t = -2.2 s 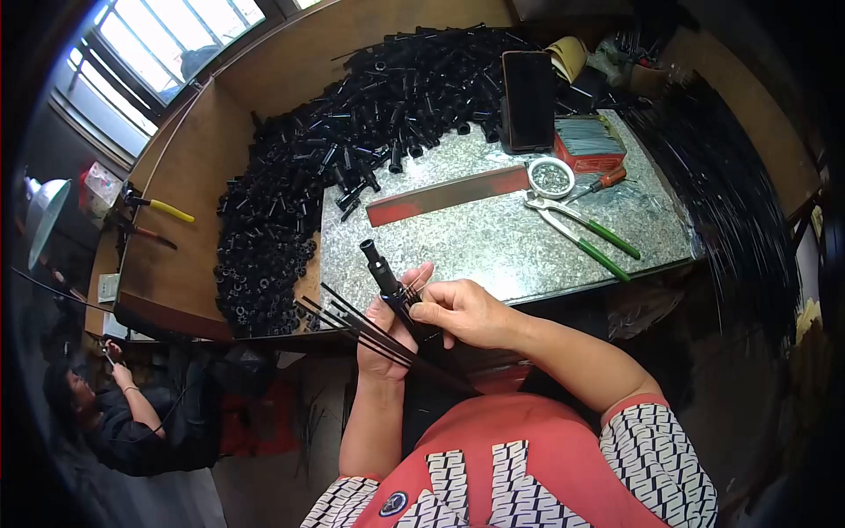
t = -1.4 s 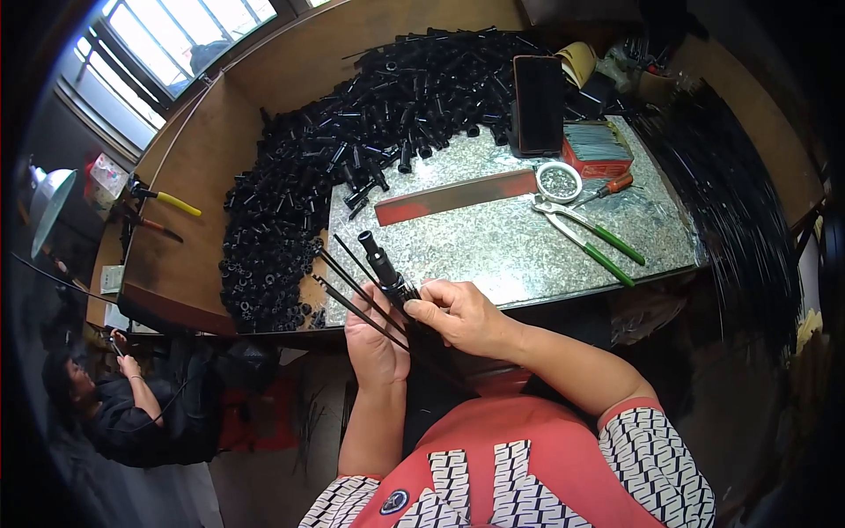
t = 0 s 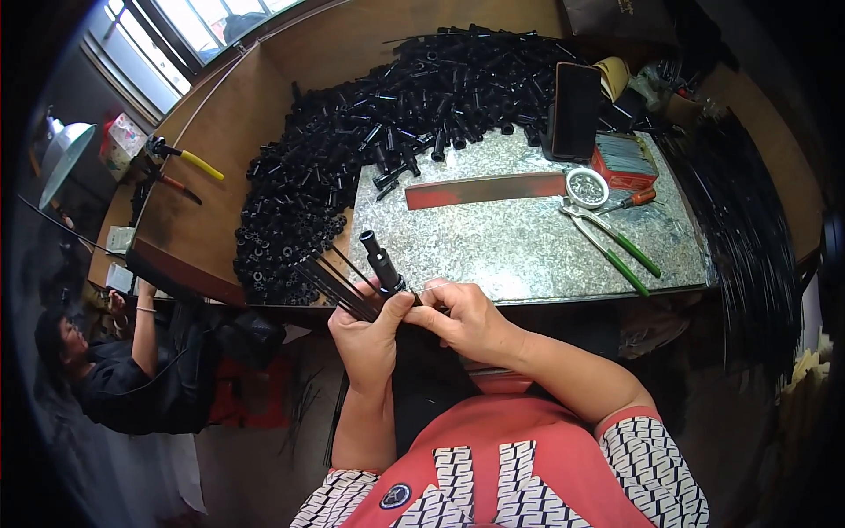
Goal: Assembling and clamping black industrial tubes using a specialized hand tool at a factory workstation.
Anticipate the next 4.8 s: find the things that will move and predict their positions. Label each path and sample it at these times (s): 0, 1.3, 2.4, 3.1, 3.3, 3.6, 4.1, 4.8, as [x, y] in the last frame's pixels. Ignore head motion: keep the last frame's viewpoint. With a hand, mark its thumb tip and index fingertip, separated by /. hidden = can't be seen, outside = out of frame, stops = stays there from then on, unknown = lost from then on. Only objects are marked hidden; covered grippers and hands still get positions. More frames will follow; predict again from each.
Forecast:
black rib bundle with plastic tube: [392, 293] [384, 290] [357, 296] [358, 312] [358, 313] [358, 314] [370, 321] [368, 306]
left hand: [405, 291]/[388, 275] [395, 294]/[384, 271] [389, 294]/[371, 286] [391, 305]/[372, 298] [391, 306]/[372, 302] [391, 309]/[372, 302] [405, 316]/[384, 303] [410, 303]/[401, 304]
right hand: [412, 309]/[433, 317] [404, 309]/[426, 317] [394, 310]/[406, 313] [393, 323]/[392, 316] [394, 328]/[392, 318] [394, 328]/[394, 317] [412, 331]/[410, 313] [617, 258]/[627, 243]

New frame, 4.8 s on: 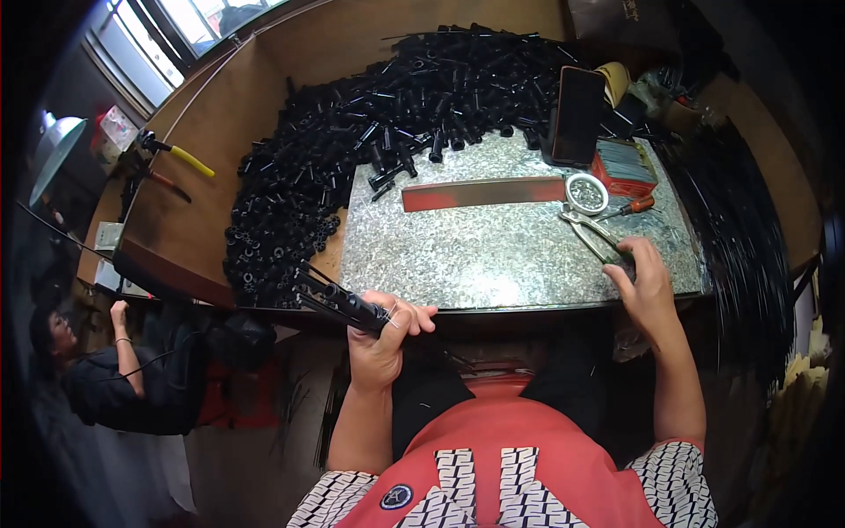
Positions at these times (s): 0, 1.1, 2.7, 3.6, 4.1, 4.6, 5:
black rib bundle with plastic tube: [363, 314] [387, 338] [409, 323] [411, 328] [397, 328] [419, 337] [410, 334]
green-handled pincers: [598, 239] [510, 292] [491, 338] [500, 347] [489, 349] [513, 347] [501, 350]
left hand: [407, 311]/[398, 312] [437, 377]/[404, 314] [459, 364]/[443, 324] [447, 375]/[442, 304] [441, 369]/[428, 302] [452, 384]/[435, 319] [440, 367]/[425, 322]
right hand: [614, 266]/[625, 251] [548, 290]/[558, 270] [529, 370]/[529, 334] [531, 375]/[522, 368] [509, 373]/[528, 366] [550, 350]/[572, 333] [529, 368]/[548, 343]

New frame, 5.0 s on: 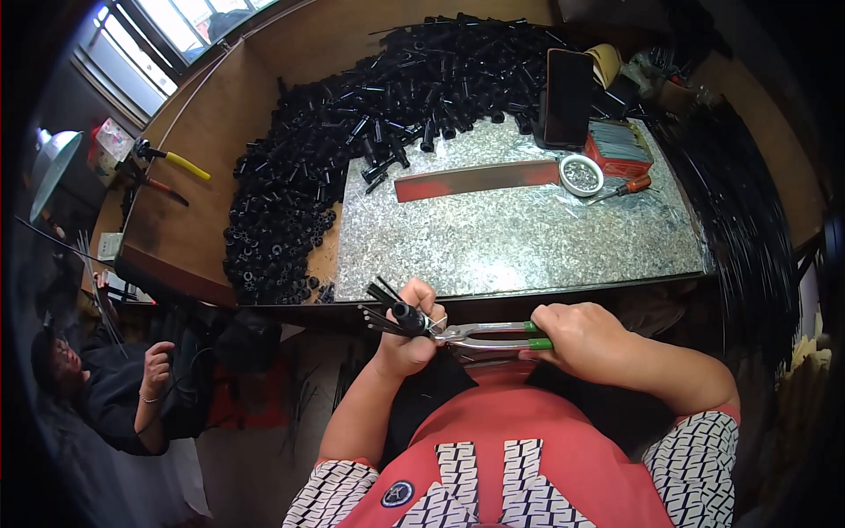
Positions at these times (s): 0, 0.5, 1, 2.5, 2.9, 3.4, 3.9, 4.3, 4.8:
black rib bundle with plastic tube: [408, 321] [366, 312] [390, 312] [413, 313] [416, 310] [421, 337] [420, 316] [421, 308] [445, 308]
green-handled pincers: [502, 335] [500, 313] [499, 308] [513, 308] [515, 308] [518, 360] [514, 325] [514, 341] [523, 336]
left hand: [438, 353]/[424, 309] [385, 337]/[396, 312] [421, 341]/[411, 311] [451, 346]/[429, 318] [456, 340]/[432, 318] [450, 379]/[456, 319] [449, 359]/[458, 303] [456, 357]/[465, 307] [475, 354]/[476, 311]
right hand: [531, 353]/[549, 327] [538, 329]/[559, 316] [535, 315]/[552, 299] [572, 299]/[580, 299] [573, 300]/[583, 303] [557, 392]/[572, 374] [560, 344]/[565, 311] [552, 374]/[559, 337] [555, 371]/[545, 335]

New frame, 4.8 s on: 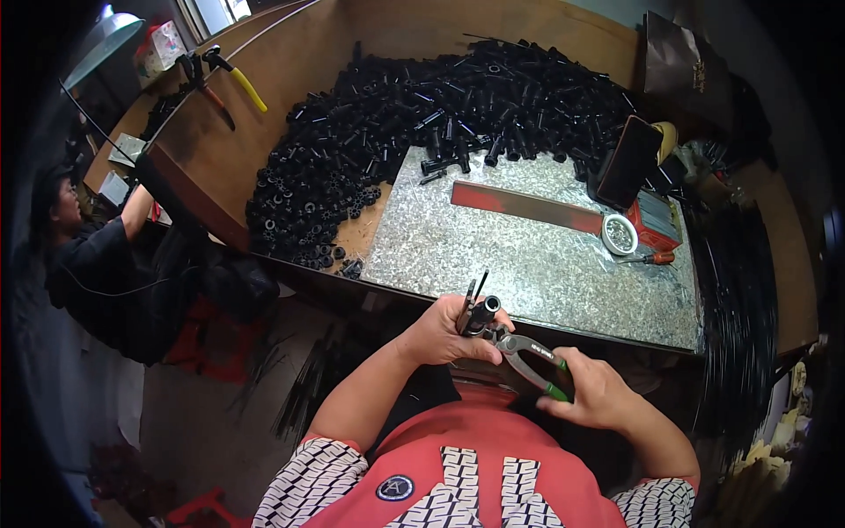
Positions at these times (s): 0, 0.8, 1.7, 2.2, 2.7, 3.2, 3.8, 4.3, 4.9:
black rib bundle with plastic tube: [478, 318] [468, 314] [464, 324] [461, 321] [455, 319] [468, 323] [470, 329] [465, 331] [416, 330]
green-handled pincers: [533, 364] [524, 349] [604, 212] [592, 212] [605, 206] [557, 291] [528, 321] [477, 373] [493, 294]
left hand: [496, 370]/[505, 330] [493, 363]/[498, 313] [506, 363]/[494, 311] [504, 359]/[491, 305] [500, 353]/[487, 303] [508, 355]/[490, 302] [502, 369]/[497, 319] [498, 368]/[489, 309] [451, 375]/[460, 298]
right hand: [553, 404]/[554, 369] [528, 374]/[537, 361] [621, 236]/[627, 232] [614, 232]/[618, 229] [624, 233]/[629, 227] [518, 324]/[516, 321] [489, 341]/[491, 331] [484, 355]/[490, 336] [473, 360]/[486, 338]

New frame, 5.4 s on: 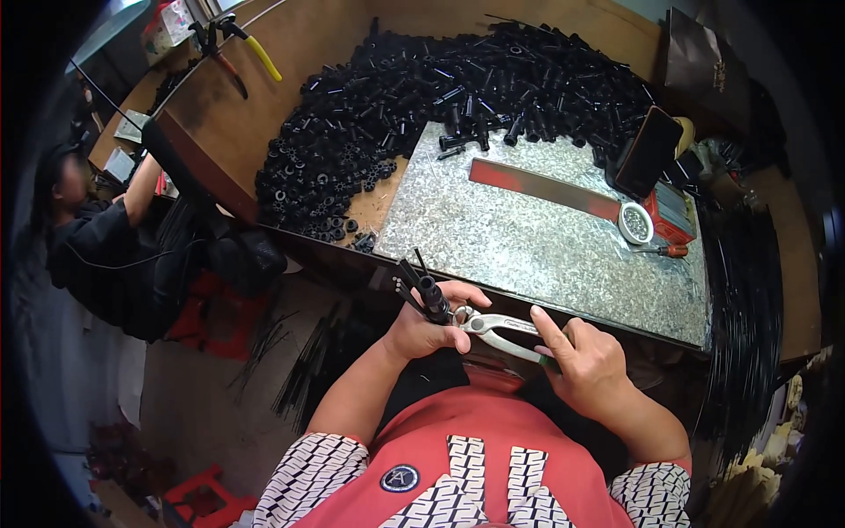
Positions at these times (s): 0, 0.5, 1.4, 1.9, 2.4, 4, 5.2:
black rib bundle with plastic tube: [432, 301] [447, 303] [438, 302] [429, 300] [400, 281] [564, 298] [554, 253]
green-handled pincers: [512, 335] [527, 335] [548, 341] [539, 344] [640, 285] stops
left hand: [461, 353]/[487, 300] [487, 355]/[492, 300] [488, 337]/[485, 315] [484, 331]/[484, 307] [306, 243]/[381, 227] [566, 254]/[563, 243] [379, 191]/[374, 188]
right hand: [549, 355]/[537, 311] [560, 346]/[548, 306] [573, 360]/[552, 320] [551, 367]/[540, 317] [548, 368]/[555, 327] [557, 282]/[561, 266] [569, 215]/[580, 212]

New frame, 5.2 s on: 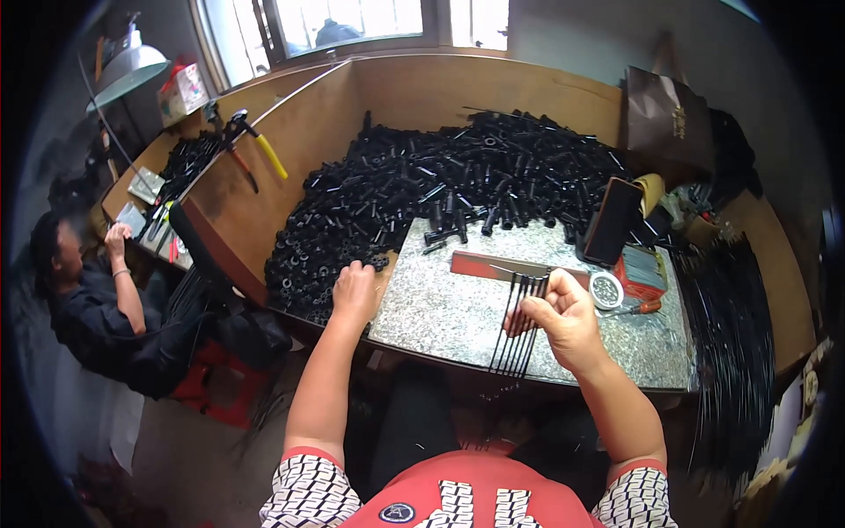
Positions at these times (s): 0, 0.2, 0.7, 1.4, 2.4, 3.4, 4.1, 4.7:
black rib bundle with plastic tube: [518, 333] [524, 339] [516, 352] [503, 355] [498, 349] [507, 346] [481, 362] [446, 345]
small black notched ring: hidden hidden [449, 268] [489, 290] [491, 291] [504, 278] [467, 318] [440, 326]
left hand: [374, 281]/[370, 278] [368, 291]/[365, 287] [434, 272]/[446, 253] [486, 307]/[497, 272] [475, 296]/[489, 271] [494, 289]/[499, 250] [472, 334]/[483, 311] [463, 318]/[450, 306]
right hand: [528, 300]/[539, 295] [535, 301]/[543, 300] [522, 318]/[532, 314] [501, 319]/[506, 311] [499, 312]/[491, 305] [504, 311]/[510, 317] [470, 348]/[485, 343] [457, 346]/[475, 339]

